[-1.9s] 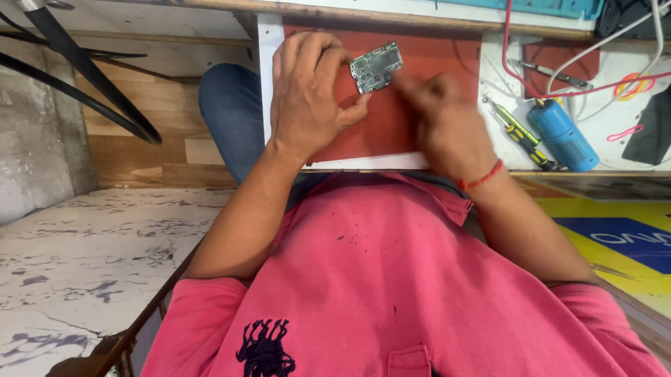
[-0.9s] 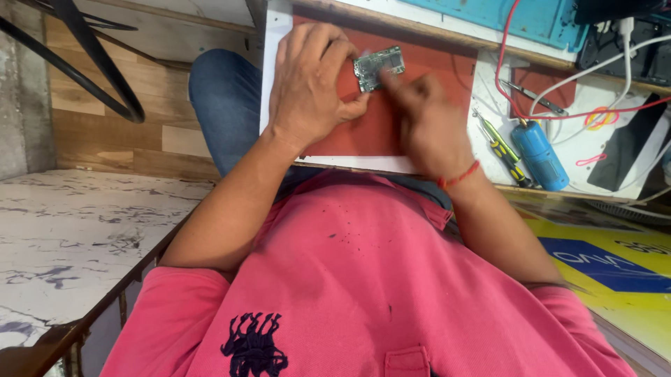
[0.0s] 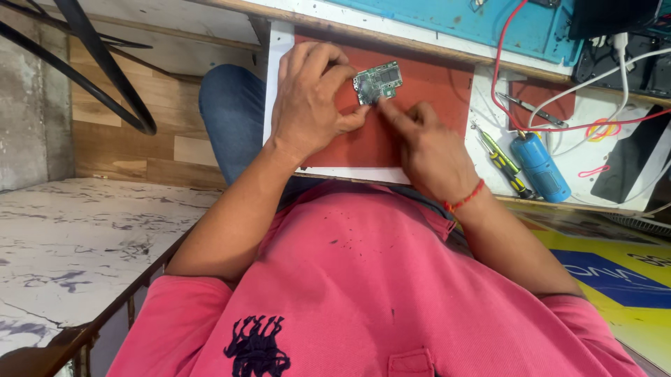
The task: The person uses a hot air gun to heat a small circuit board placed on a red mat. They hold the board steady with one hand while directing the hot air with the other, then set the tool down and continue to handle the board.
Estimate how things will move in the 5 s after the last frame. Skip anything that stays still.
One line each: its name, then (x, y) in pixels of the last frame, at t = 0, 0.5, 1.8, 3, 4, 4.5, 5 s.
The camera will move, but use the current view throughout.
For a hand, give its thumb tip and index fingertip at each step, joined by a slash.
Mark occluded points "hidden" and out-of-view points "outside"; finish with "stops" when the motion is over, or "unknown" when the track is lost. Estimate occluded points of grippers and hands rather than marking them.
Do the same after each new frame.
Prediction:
purple and blue toothbrush: (375, 95) (375, 95) (371, 96) (376, 101) (388, 85) (378, 82) (418, 91)
left hand: (364, 105)/(354, 73) (362, 110)/(352, 55) (361, 104)/(349, 63) (365, 109)/(348, 71) (368, 102)/(357, 65) (363, 106)/(352, 65) (352, 102)/(332, 55)
right hand: (409, 128)/(385, 93) (404, 132)/(379, 95) (407, 122)/(382, 86) (412, 138)/(389, 98) (411, 124)/(391, 79) (409, 131)/(381, 96) (428, 113)/(424, 74)

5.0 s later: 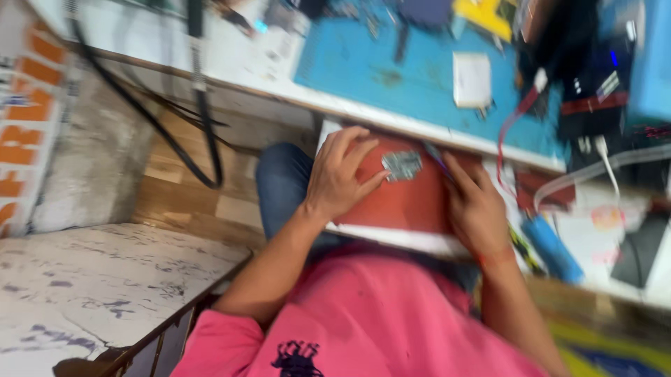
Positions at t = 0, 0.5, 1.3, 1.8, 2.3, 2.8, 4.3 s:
black hot air gun: (195, 19) outside (382, 213) (320, 169) (327, 156) (337, 171) (326, 182)
purple and blue toothbrush: (440, 163) (482, 183) (485, 190) stops
left hand: (385, 168)/(373, 134) outside (401, 248)/(381, 197) (349, 157)/(352, 139) (360, 151)/(364, 144) (363, 169)/(367, 159) (351, 181)/(351, 165)
right hand: (447, 181)/(444, 152) (482, 198)/(493, 169) (395, 232)/(399, 205) (422, 183)/(436, 155) (423, 177)/(425, 151) (415, 180)/(418, 157) (422, 183)/(420, 160)

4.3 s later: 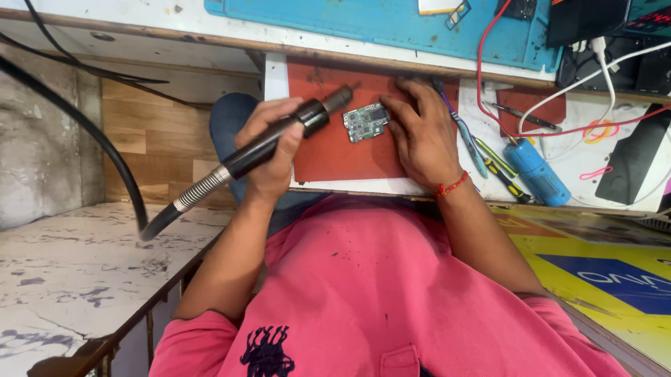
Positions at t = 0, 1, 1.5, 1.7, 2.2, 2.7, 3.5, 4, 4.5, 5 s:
small green circuit board: (366, 121) (356, 117) (353, 116) (353, 118) (356, 118) (354, 114) (353, 115) (351, 117) (349, 117) (352, 122)
black hot air gun: (275, 142) (279, 162) (280, 163) (286, 165) (284, 162) (276, 158) (280, 161) (290, 169) (285, 166) (277, 165)
left hand: (305, 137)/(303, 117) (300, 142)/(294, 128) (303, 137)/(297, 126) (307, 142)/(301, 129) (303, 143)/(296, 129) (303, 140)/(295, 125) (305, 149)/(299, 135) (309, 152)/(299, 137) (305, 149)/(297, 133) (302, 149)/(297, 136)
right hand: (391, 128)/(386, 100) (380, 118)/(371, 88) (376, 117)/(367, 90) (377, 116)/(367, 90) (378, 118)/(368, 90) (376, 114)/(367, 87) (378, 116)/(368, 89) (374, 119)/(364, 90) stops

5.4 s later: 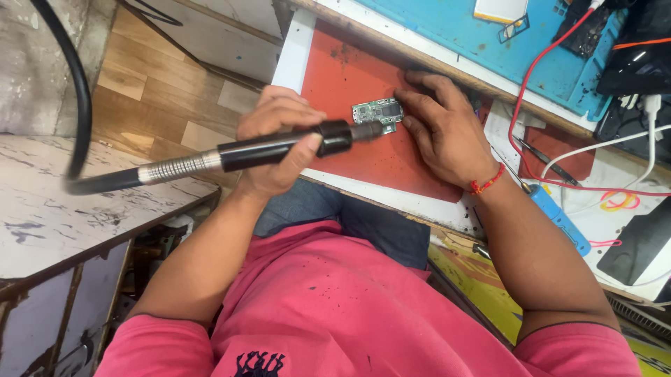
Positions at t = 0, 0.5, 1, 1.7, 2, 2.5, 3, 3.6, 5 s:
small green circuit board: (377, 115) (377, 119) (382, 117) (382, 119) (386, 120) (381, 124) (382, 122) (381, 122) (391, 116)
black hot air gun: (285, 147) (289, 144) (284, 137) (290, 148) (274, 133) (284, 131) (285, 140) (290, 148) (276, 139)
left hand: (314, 127)/(311, 112) (323, 136)/(317, 115) (320, 127)/(316, 108) (327, 139)/(322, 122) (311, 123)/(306, 111) (322, 129)/(318, 110) (325, 134)/(319, 115) (324, 134)/(318, 115) (310, 124)/(304, 107)
right hand: (405, 125)/(399, 91) (402, 133)/(399, 99) (408, 128)/(406, 93) (408, 130)/(406, 97) (410, 128)/(406, 95) (405, 135)/(397, 104) (408, 129)/(406, 96) (408, 128)/(405, 95) (404, 142)/(411, 101)

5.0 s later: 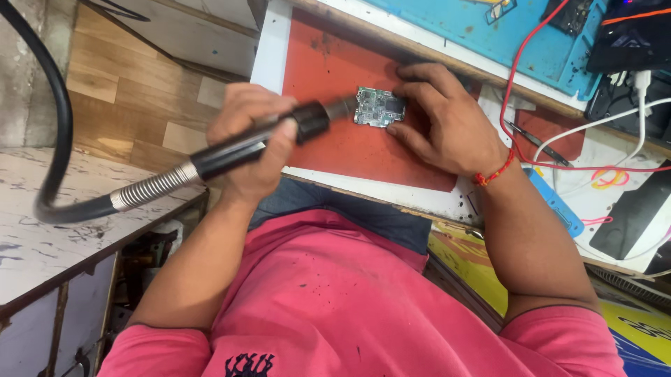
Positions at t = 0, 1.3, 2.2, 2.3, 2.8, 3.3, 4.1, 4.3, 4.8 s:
black hot air gun: (260, 143) (251, 132) (279, 153) (261, 131) (261, 132) (254, 131) (259, 133) (255, 134) (263, 133)
left hand: (294, 125)/(286, 108) (284, 116)/(278, 101) (311, 135)/(303, 113) (299, 119)/(290, 99) (297, 122)/(291, 103) (286, 117)/(281, 104) (295, 121)/(286, 102) (292, 121)/(285, 105) (302, 122)/(296, 106)
right hand: (395, 133)/(399, 90) (405, 117)/(398, 82) (400, 118)/(397, 81) (398, 119)/(394, 84) (400, 123)/(394, 91) (397, 119)/(395, 84) (398, 119)/(394, 84) (396, 118)/(393, 84) (405, 121)/(401, 86)

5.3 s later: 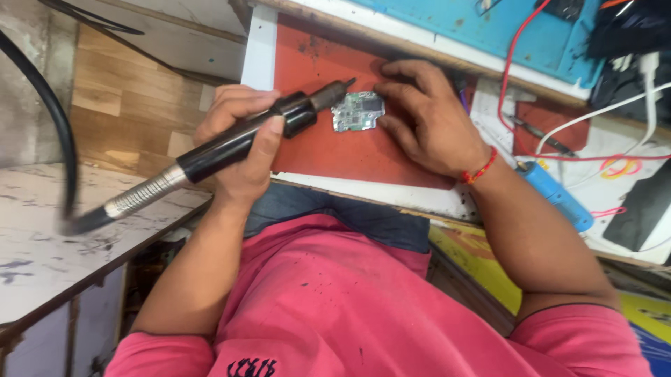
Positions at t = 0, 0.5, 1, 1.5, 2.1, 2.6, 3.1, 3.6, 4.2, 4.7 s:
small green circuit board: (358, 111) (370, 105) (368, 102) (359, 100) (353, 117) (359, 98) (361, 108) (358, 111) (354, 100) (349, 100)
black hot air gun: (248, 139) (253, 151) (248, 145) (248, 143) (251, 136) (236, 137) (247, 138) (245, 138) (267, 156) (260, 148)
left hand: (286, 128)/(277, 112) (285, 138)/(279, 120) (283, 133)/(276, 118) (285, 134)/(276, 119) (285, 122)/(275, 106) (271, 122)/(263, 108) (282, 122)/(273, 106) (278, 122)/(268, 106) (298, 143)/(284, 124) (296, 136)/(282, 114)
right hand: (385, 120)/(380, 84) (397, 110)/(390, 73) (395, 109)/(387, 71) (386, 112)/(377, 79) (379, 121)/(371, 87) (384, 112)/(382, 78) (386, 118)/(380, 82) (386, 115)/(378, 83) (383, 108)/(375, 77) (381, 111)/(374, 77)

